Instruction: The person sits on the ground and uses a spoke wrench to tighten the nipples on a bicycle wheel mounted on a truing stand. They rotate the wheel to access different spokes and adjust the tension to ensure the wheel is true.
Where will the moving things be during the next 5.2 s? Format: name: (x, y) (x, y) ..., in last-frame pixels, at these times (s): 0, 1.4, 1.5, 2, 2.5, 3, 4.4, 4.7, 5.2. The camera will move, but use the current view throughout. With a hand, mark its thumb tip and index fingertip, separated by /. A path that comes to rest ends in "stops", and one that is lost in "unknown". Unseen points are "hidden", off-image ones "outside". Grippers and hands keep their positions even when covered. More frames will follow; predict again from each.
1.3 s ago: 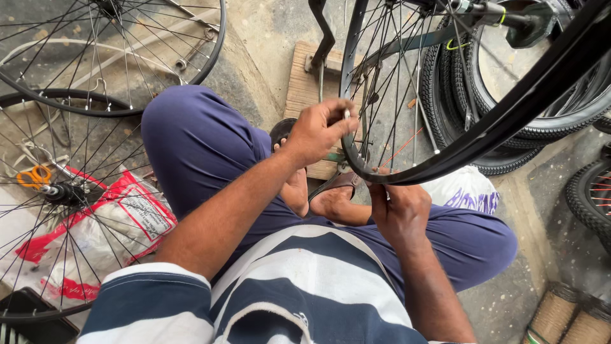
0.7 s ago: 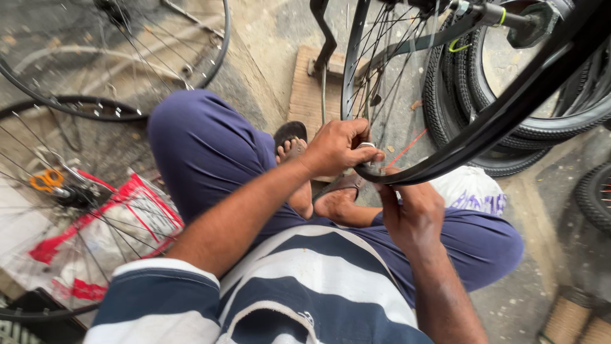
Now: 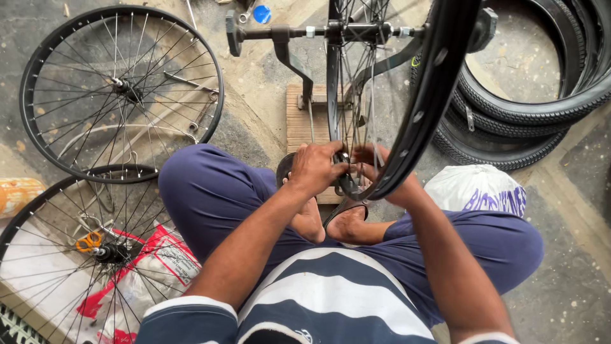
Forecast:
black spoked bicycle wheel: (387, 57) (387, 73) (389, 70) (355, 90) (373, 84) (334, 97) (369, 103) (373, 103) (375, 103)
small round metal spoke wrench: (344, 157) (355, 161) (371, 157) (361, 162) (353, 166) (345, 167) hidden hidden hidden
left hand: (347, 166)/(342, 150) (325, 130)/(322, 121) (341, 132)/(333, 118) (347, 201)/(344, 186) (373, 143)/(368, 135) (322, 133)/(320, 124) (331, 198)/(327, 180) stops
right hand: (357, 167)/(354, 150) (355, 170)/(358, 150) (366, 163)/(369, 148) (355, 165)/(351, 168) (344, 165)/(342, 166) (347, 156)/(342, 170) (355, 170)/(350, 167) (350, 163)/(352, 175) (350, 162)/(350, 172)

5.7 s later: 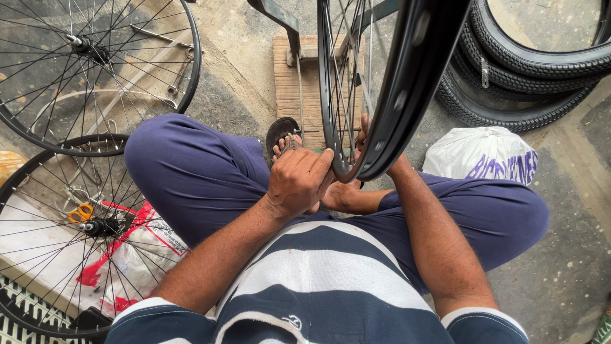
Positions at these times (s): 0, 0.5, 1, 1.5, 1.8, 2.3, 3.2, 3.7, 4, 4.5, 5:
black spoked bicycle wheel: (387, 57) (401, 19) (410, 7) (413, 1) outside outside (397, 17) (411, 3) (409, 0) (404, 17) (405, 26)
small round metal spoke wrench: hidden (369, 123) (348, 125) (350, 126) (356, 122) (361, 158) (354, 147) (355, 137) (357, 157) (362, 172) (347, 126)
left hand: (333, 168)/(330, 150) (339, 100)/(326, 67) (349, 98)/(347, 94) (358, 130)/(359, 116) (369, 123)/(355, 110) (348, 154)/(372, 144) (345, 147)/(367, 130) (371, 141)/(359, 125) (366, 170)/(368, 157) (352, 178)/(380, 160) (352, 132)/(352, 116)
right hand: (364, 119)/(360, 129) (365, 121)/(367, 113) (353, 128)/(351, 116) (359, 139)/(362, 123) (356, 156)/(361, 148) (381, 175)/(383, 166) (379, 178)/(379, 173) (371, 176)/(369, 168) (381, 191)/(380, 183) (403, 190)/(404, 185) (384, 181)/(383, 178)

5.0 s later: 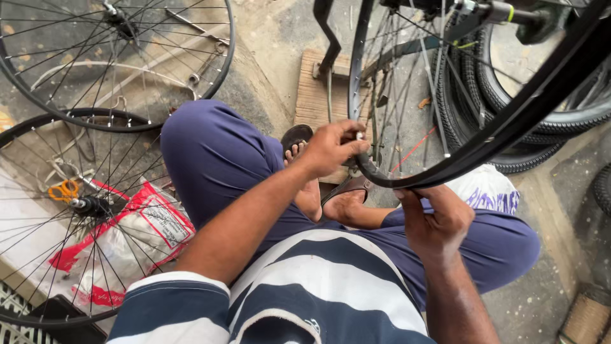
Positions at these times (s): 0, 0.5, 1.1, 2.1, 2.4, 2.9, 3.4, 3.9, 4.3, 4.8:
black spoked bicycle wheel: (449, 53) (450, 33) (464, 22) (422, 77) (427, 81) (447, 52) (451, 54) (453, 41) (461, 47) (456, 47)
small round metal spoke wrench: (360, 137) (372, 149) (389, 162) hidden hidden (377, 143) (373, 146) (376, 156) (377, 158) (383, 133)
left hand: (365, 142)/(365, 128) (375, 153)/(367, 149) (383, 170)/(398, 158) (358, 184)/(363, 169) (356, 188)/(359, 170) (389, 112)/(370, 73) (386, 110)/(372, 85) (397, 120)/(377, 97) (396, 115)/(376, 98) (382, 103)/(372, 84)
right hand: (405, 183)/(406, 180) (386, 186)/(389, 178) (412, 196)/(413, 186) (400, 139)/(399, 135) (382, 140)/(392, 122) (379, 154)/(377, 133) (371, 147)/(368, 138) (383, 156)/(376, 141) (376, 165)/(376, 150) (382, 129)/(378, 121)

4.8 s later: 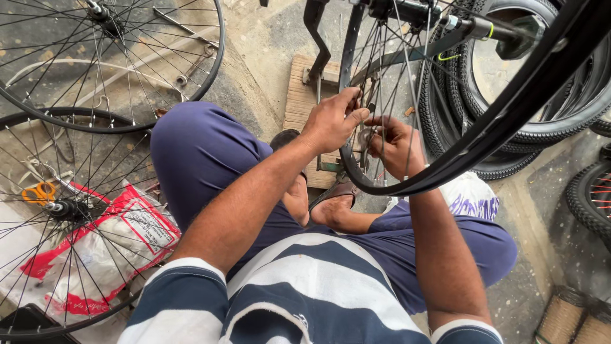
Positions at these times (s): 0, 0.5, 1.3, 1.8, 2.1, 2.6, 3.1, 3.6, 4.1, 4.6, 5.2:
black spoked bicycle wheel: (439, 57) (445, 59) (448, 59) (442, 59) (440, 56) (444, 57) (445, 57) (443, 54) (454, 46) (444, 31) (435, 45)
small round metal spoke wrench: (368, 139) (364, 158) (366, 152) (378, 169) (361, 158) (358, 151) (369, 145) (363, 159) (359, 153) hidden hidden
left hand: (368, 109)/(358, 89) (381, 121)/(370, 111) (382, 121)/(371, 105) (387, 121)/(376, 121) (377, 126)/(363, 116) (376, 123)/(366, 109) (376, 116)/(362, 86) (380, 118)/(364, 88) (377, 119)/(363, 87) (385, 124)/(368, 104) (370, 119)/(355, 92)
right hand: (367, 135)/(363, 126) (374, 156)/(362, 145) (350, 149)/(367, 156) (389, 171)/(370, 149) (348, 162)/(360, 148) (348, 154)/(363, 149) (365, 142)/(364, 131) (365, 152)/(358, 142) (353, 152)/(356, 146) (354, 169)/(359, 154) (335, 154)/(355, 143)

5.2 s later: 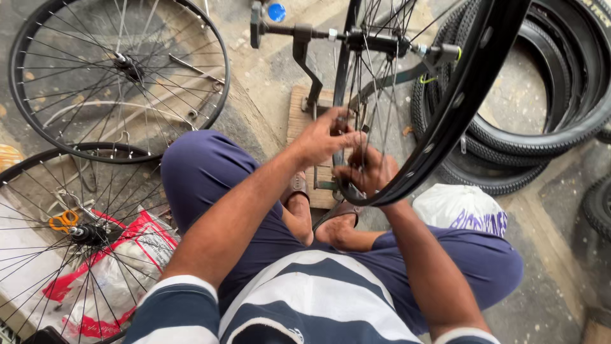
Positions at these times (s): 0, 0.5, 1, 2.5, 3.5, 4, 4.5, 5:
black spoked bicycle wheel: (415, 67) (415, 73) (422, 76) (404, 54) (421, 63) (421, 83) stops
small round metal spoke wrench: hidden (366, 161) (357, 161) hidden (362, 174) (356, 162) (368, 182) (347, 170)
left hand: (363, 136)/(350, 114) (356, 133)/(351, 137) (357, 133)/(352, 138) (366, 146)/(356, 126) (369, 150)/(363, 143) (369, 146)/(356, 132) (377, 144)/(367, 147) (356, 128)/(354, 141)
right hand: (337, 172)/(355, 161) (369, 161)/(363, 150) (352, 167)/(357, 154) (358, 173)/(353, 165) (369, 176)/(356, 165) (344, 166)/(355, 165) (382, 183)/(361, 159) (351, 175)/(345, 161)

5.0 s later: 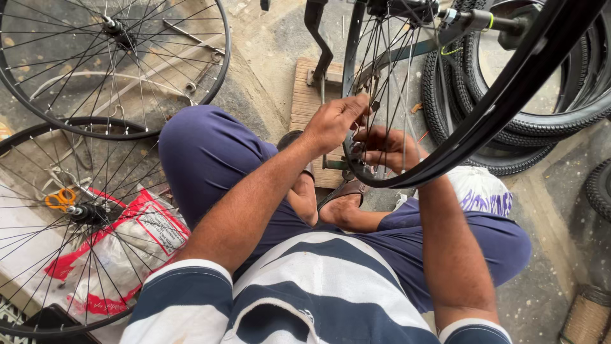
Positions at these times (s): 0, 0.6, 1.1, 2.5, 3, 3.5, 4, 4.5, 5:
black spoked bicycle wheel: (439, 53) (440, 48) (434, 46) (444, 18) (425, 26) (417, 62) (408, 80) (414, 83) (438, 65)
small round metal spoke wrench: (358, 149) (368, 144) (364, 158) (379, 162) (362, 162) (345, 139) (364, 143) (385, 148) (369, 147)
left hand: (368, 105)/(366, 118) (370, 119)/(368, 118) (365, 167)/(371, 154) (379, 169)/(394, 154) (363, 166)/(373, 156) (365, 133)/(360, 126) (334, 186)/(345, 160) (351, 195)/(351, 175) (377, 116)/(365, 84)
right hand: (362, 154)/(356, 140) (366, 151)/(371, 140) (368, 191)/(368, 176) (392, 191)/(395, 191) (384, 189)/(383, 182) (350, 147)/(345, 133) (389, 152)/(388, 139) (401, 147)/(388, 132) (377, 150)/(375, 132)

